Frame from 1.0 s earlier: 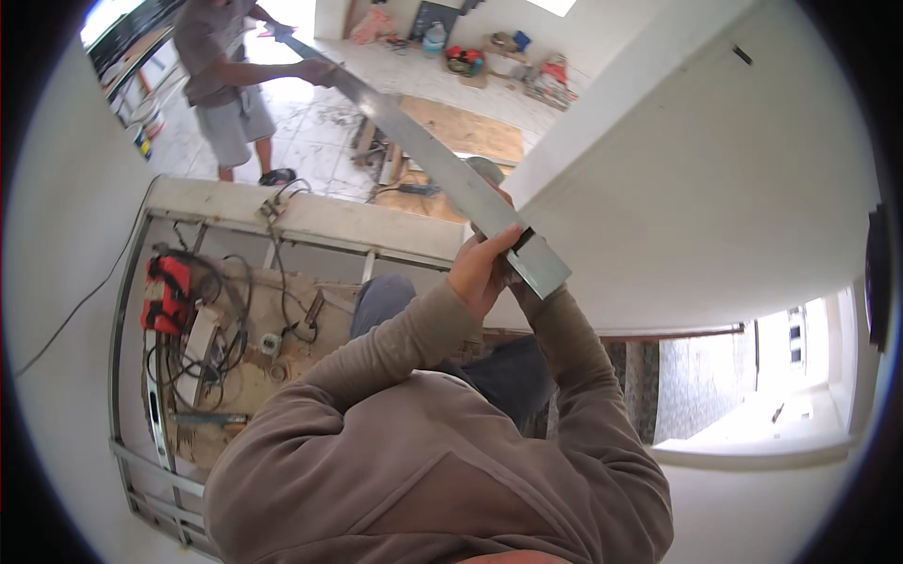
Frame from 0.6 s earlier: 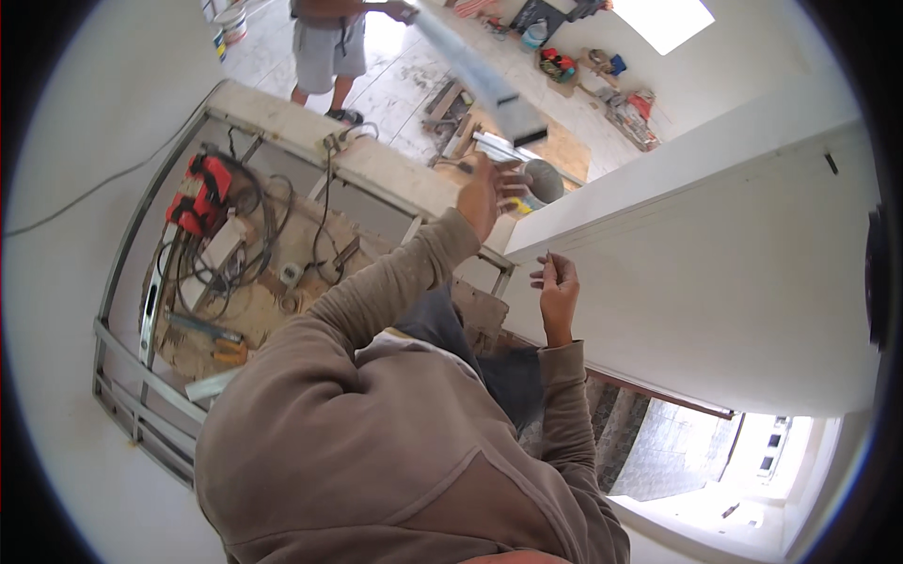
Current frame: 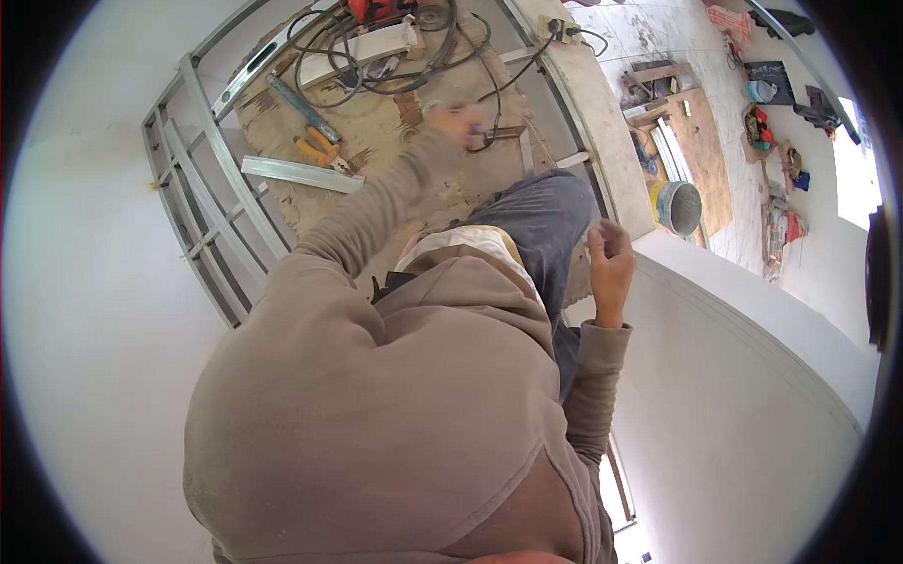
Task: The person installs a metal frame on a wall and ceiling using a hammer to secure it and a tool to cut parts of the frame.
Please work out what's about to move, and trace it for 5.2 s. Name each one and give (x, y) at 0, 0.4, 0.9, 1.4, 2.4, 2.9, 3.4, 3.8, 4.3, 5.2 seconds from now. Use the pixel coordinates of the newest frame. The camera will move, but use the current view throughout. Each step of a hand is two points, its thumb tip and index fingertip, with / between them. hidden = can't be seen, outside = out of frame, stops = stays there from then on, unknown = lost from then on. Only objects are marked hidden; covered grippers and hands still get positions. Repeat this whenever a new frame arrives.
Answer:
black welding electrode holder with cable: hidden hidden hidden hidden outside (664, 178) (767, 305) (746, 514) outside (543, 506)
white rectangular block: (358, 52) (358, 52) (358, 52) (358, 52) (358, 52) (358, 52) (358, 52) (358, 52) (375, 40) (372, 63)
left hand: (485, 114)/(481, 110) (346, 120)/(341, 122) (493, 110)/(492, 101) (471, 125)/(474, 119) outside/(455, 0) (479, 182)/(497, 162) (404, 96)/(409, 85) (267, 51)/(270, 52) (361, 57)/(361, 27) (401, 67)/(391, 41)
right hand: (594, 233)/(606, 224) (554, 296)/(557, 296) (553, 305)/(553, 305) (553, 302)/(552, 303) (579, 286)/(576, 289) (665, 161)/(656, 153) (699, 308)/(692, 299) (709, 497)/(710, 492) (627, 512)/(629, 509) (544, 472)/(544, 477)

